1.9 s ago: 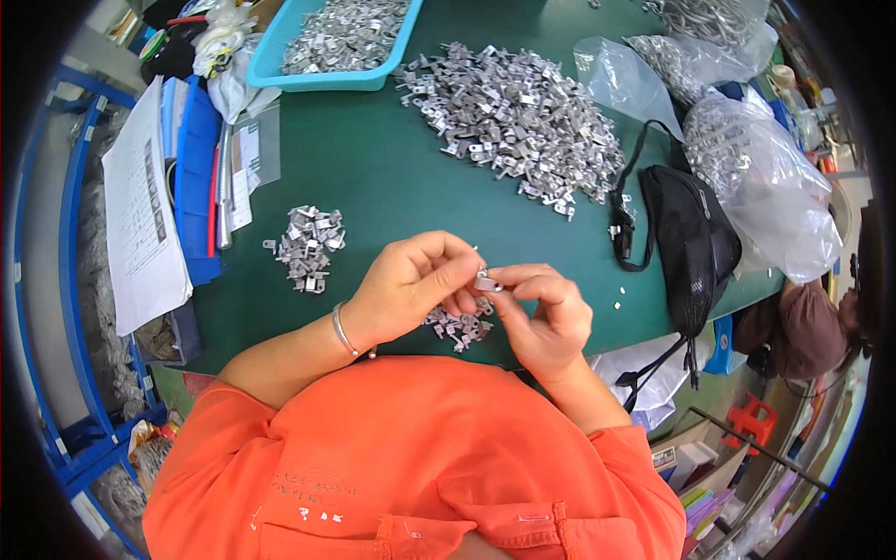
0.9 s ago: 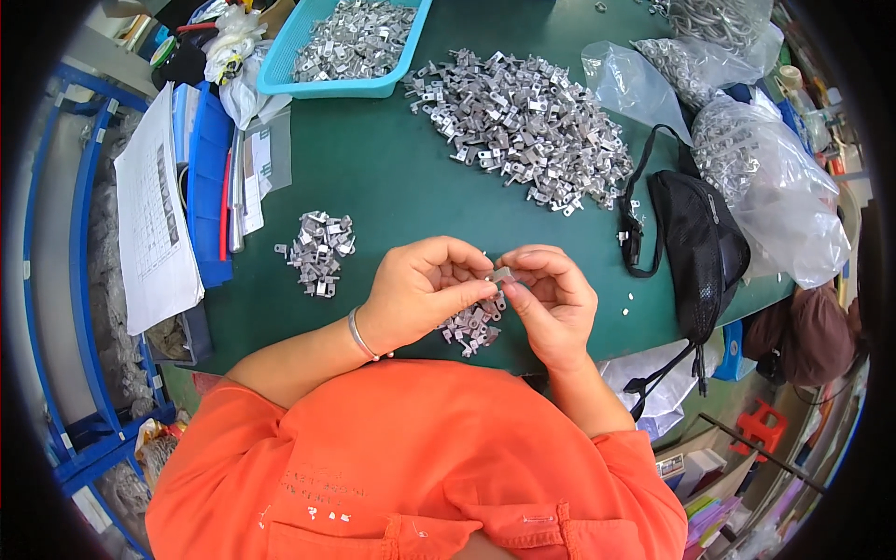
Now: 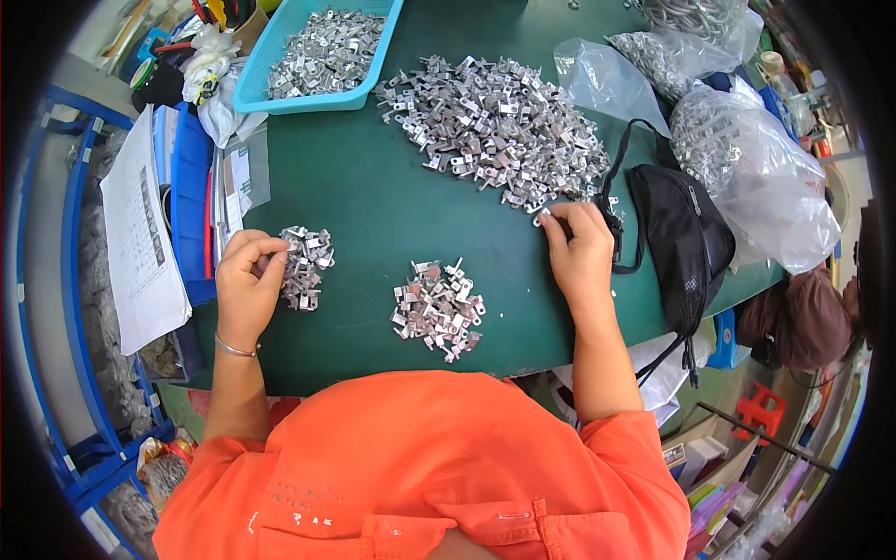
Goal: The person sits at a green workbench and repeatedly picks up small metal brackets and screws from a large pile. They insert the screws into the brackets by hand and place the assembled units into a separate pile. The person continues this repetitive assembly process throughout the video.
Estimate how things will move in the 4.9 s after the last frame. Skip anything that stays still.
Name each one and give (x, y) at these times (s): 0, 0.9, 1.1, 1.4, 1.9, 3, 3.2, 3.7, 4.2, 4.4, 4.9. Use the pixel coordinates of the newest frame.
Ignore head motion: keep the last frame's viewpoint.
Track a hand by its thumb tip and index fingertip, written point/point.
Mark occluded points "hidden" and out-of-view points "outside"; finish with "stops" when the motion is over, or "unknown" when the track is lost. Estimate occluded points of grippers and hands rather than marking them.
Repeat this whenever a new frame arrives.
small metal bracket: (540, 217) (463, 291) (399, 273) hidden hidden hidden hidden hidden hidden hidden hidden
small metal bracket: hidden hidden hidden hidden (535, 220) (508, 249) (467, 277) hidden hidden hidden hidden
left hand: (282, 252)/(280, 245) (449, 300)/(451, 292) (376, 273)/(381, 269) (283, 246)/(284, 239) (447, 287)/(451, 261) (441, 292)/(445, 270) (459, 285)/(462, 265) (443, 303)/(453, 294) (441, 303)/(449, 291) (443, 297)/(451, 287) (423, 275)/(424, 259)
right hand: (543, 219)/(551, 213) (471, 300)/(467, 289) (509, 256)/(505, 240) (535, 206)/(541, 197) (478, 284)/(479, 273) (515, 253)/(521, 243) (473, 285)/(493, 263) (482, 295)/(470, 284) (497, 169)/(507, 168) (502, 175)/(511, 174) (500, 195)/(502, 183)

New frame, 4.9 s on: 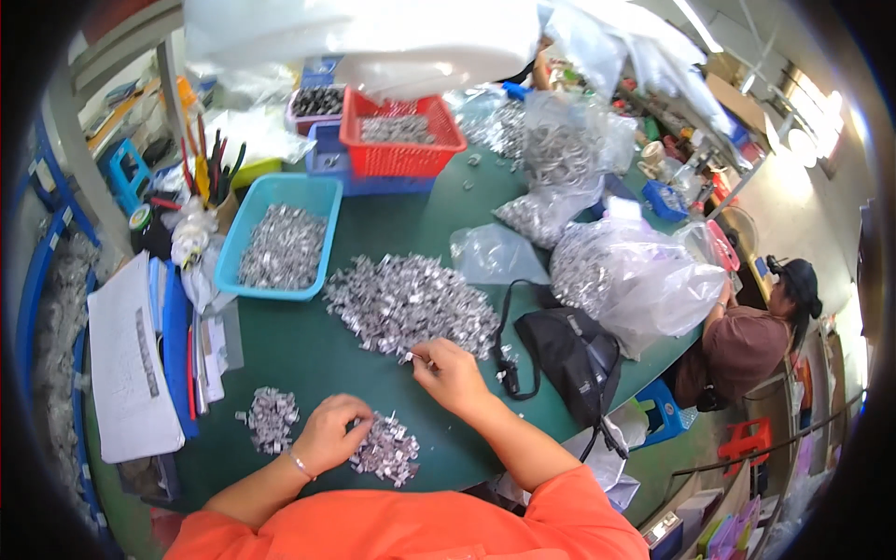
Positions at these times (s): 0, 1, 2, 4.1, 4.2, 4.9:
small metal bracket: hidden (420, 367) (400, 429) hidden hidden hidden
left hand: (369, 425)/(368, 413) (382, 448)/(386, 444) (383, 441)/(388, 434) (382, 414)/(388, 407) (383, 416)/(390, 409) (373, 407)/(378, 400)
right hand: (418, 362)/(419, 354) (422, 383)/(420, 376) (409, 436)/(403, 431) (401, 420)/(400, 402) (403, 424)/(401, 407) (441, 372)/(442, 361)

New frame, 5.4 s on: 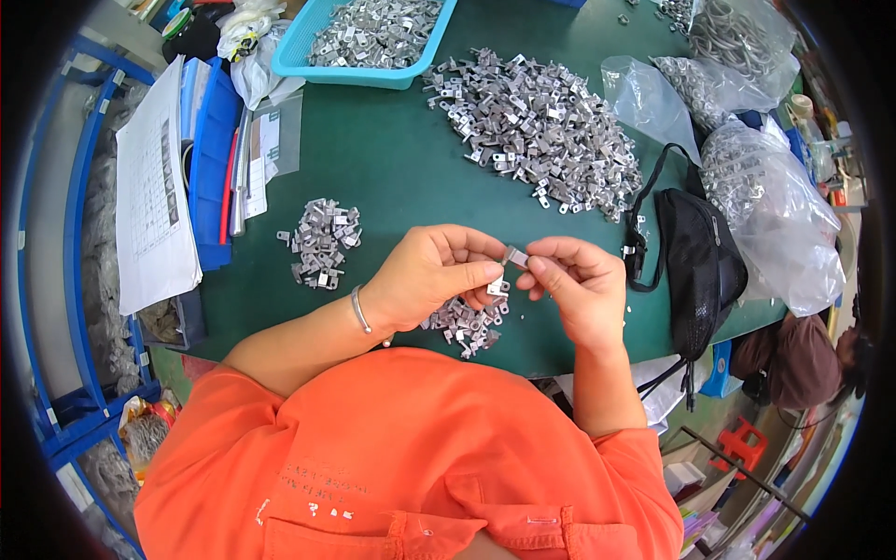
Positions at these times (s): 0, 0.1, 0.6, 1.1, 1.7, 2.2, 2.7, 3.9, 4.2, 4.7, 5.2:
small metal bracket: hidden hidden hidden (533, 205) (500, 271) (447, 253) hidden hidden hidden hidden hidden
small metal bracket: hidden hidden hidden hidden hidden (563, 210) (538, 223) (487, 270) (486, 269) hidden hidden
small metal bracket: hidden hidden hidden hidden hidden hidden hidden (514, 261) (514, 263) (497, 291) hidden
left hand: (494, 264)/(503, 252) (493, 266)/(505, 253) (336, 243)/(341, 226) (383, 238)/(389, 220) (482, 282)/(496, 255) (443, 256)/(452, 237) (461, 254)/(468, 249) (467, 262)/(474, 256) (462, 262)/(469, 255) (477, 297)/(482, 286) (311, 215)/(319, 202)
right hand: (532, 262)/(529, 250) (527, 268)/(526, 255) (546, 233)/(547, 224) (546, 217)/(553, 215) (505, 284)/(510, 270) (552, 228)/(559, 219) (553, 223)/(545, 229) (527, 259)/(520, 262) (527, 262)/(520, 264) (505, 292)/(510, 288) (572, 213)/(580, 216)

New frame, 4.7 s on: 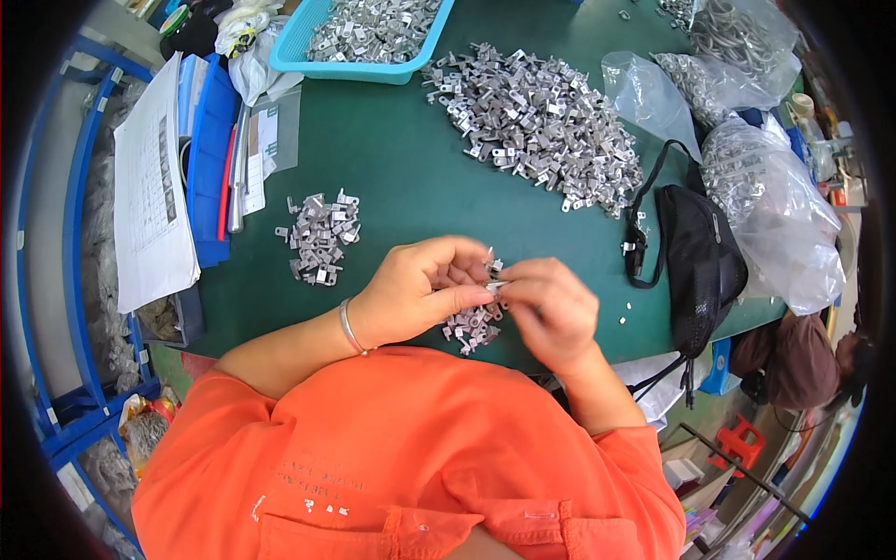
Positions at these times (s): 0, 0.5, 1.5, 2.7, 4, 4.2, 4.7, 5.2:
small metal bracket: hidden hidden hidden hidden hidden (518, 170) (515, 220) (411, 212)
left hand: (476, 294)/(481, 282) (309, 211)/(316, 198) (450, 258)/(460, 245) (416, 157)/(423, 153) (468, 278)/(473, 264) (469, 282)/(474, 274) (481, 232)/(492, 222) (395, 215)/(398, 205)
right hand: (504, 288)/(509, 284) (572, 209)/(580, 212) (516, 247)/(518, 238) (541, 214)/(544, 198) (521, 251)/(514, 241) (532, 178)/(534, 165) (532, 214)/(522, 220) (516, 222)/(517, 208)

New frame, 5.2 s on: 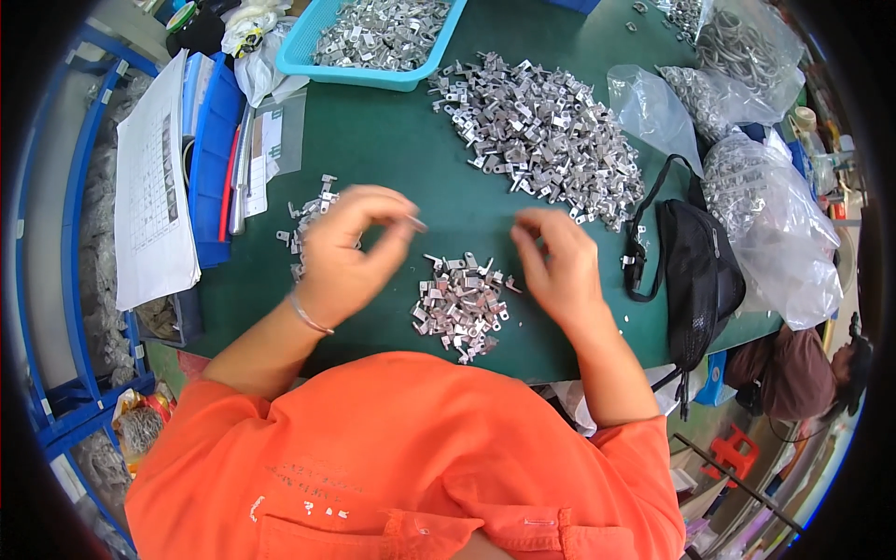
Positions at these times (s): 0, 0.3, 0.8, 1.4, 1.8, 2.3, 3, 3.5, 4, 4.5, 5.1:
small metal bracket: hidden (522, 187) (505, 256) hidden hidden hidden hidden hidden hidden hidden hidden
small metal bracket: hidden hidden hidden hidden (478, 216) (488, 259) (330, 184) hidden hidden hidden hidden
small metal bracket: hidden hidden hidden hidden hidden hidden (500, 209) (495, 267) hidden hidden hidden
small metal bracket: hidden hidden hidden hidden hidden hidden hidden hidden (526, 188) (489, 262) hidden
left hand: (400, 223)/(404, 214) (331, 215)/(333, 206) (488, 272)/(492, 251) (454, 299)/(465, 294) (462, 246)/(464, 228) (469, 262)/(479, 251) (318, 188)/(321, 179) (480, 281)/(481, 270) (318, 204)/(317, 196) (473, 276)/(479, 252) (326, 200)/(331, 190)
right hand: (519, 234)/(521, 220) (527, 195)/(530, 181) (516, 264)/(505, 240) (507, 190)/(502, 181) (493, 230)/(490, 216) (493, 261)/(488, 248) (507, 213)/(504, 202) (498, 286)/(499, 264) (538, 200)/(535, 190) (497, 264)/(508, 251) (540, 193)/(543, 179)

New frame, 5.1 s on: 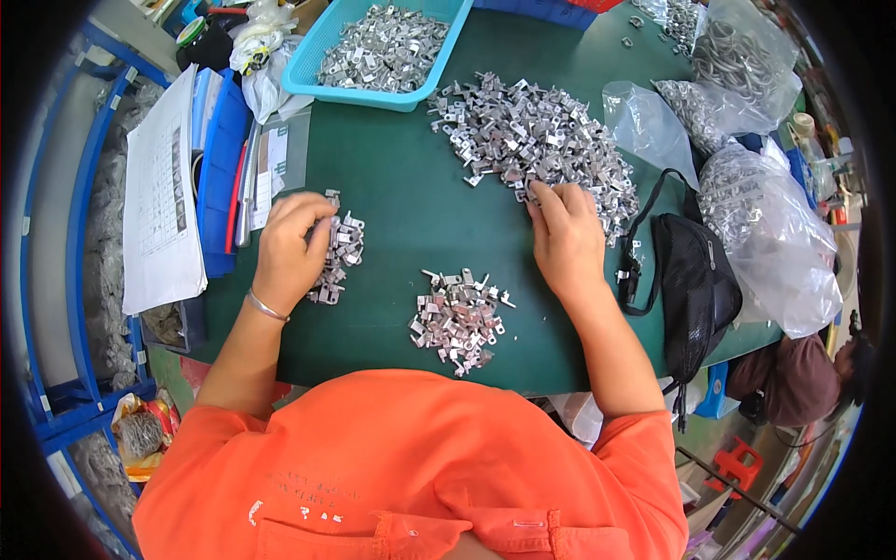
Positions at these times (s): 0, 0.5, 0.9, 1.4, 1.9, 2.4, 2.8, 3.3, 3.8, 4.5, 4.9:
small metal bracket: (531, 193) (493, 258) (474, 290) hidden hidden hidden hidden hidden hidden hidden hidden
small metal bracket: hidden hidden hidden (523, 196) (511, 270) (359, 202) hidden hidden hidden hidden hidden
small metal bracket: hidden hidden hidden hidden hidden hidden (509, 248) (454, 266) hidden hidden hidden
left hand: (328, 218)/(332, 208) (455, 260)/(467, 249) (455, 285)/(458, 279) (325, 220)/(324, 212) (489, 269)/(497, 263) (349, 206)/(348, 200) (316, 209)/(317, 201) (437, 261)/(441, 253) (316, 223)/(320, 219) (456, 213)/(460, 193) (476, 217)/(486, 190)
right hand: (533, 210)/(536, 196) (511, 255)/(498, 249) (501, 287)/(490, 274) (529, 209)/(530, 204) (520, 270)/(513, 261) (542, 220)/(542, 208) (529, 242)/(518, 237) (511, 254)/(509, 241) (507, 213)/(514, 207) (511, 227)/(504, 211) (508, 239)/(508, 229)

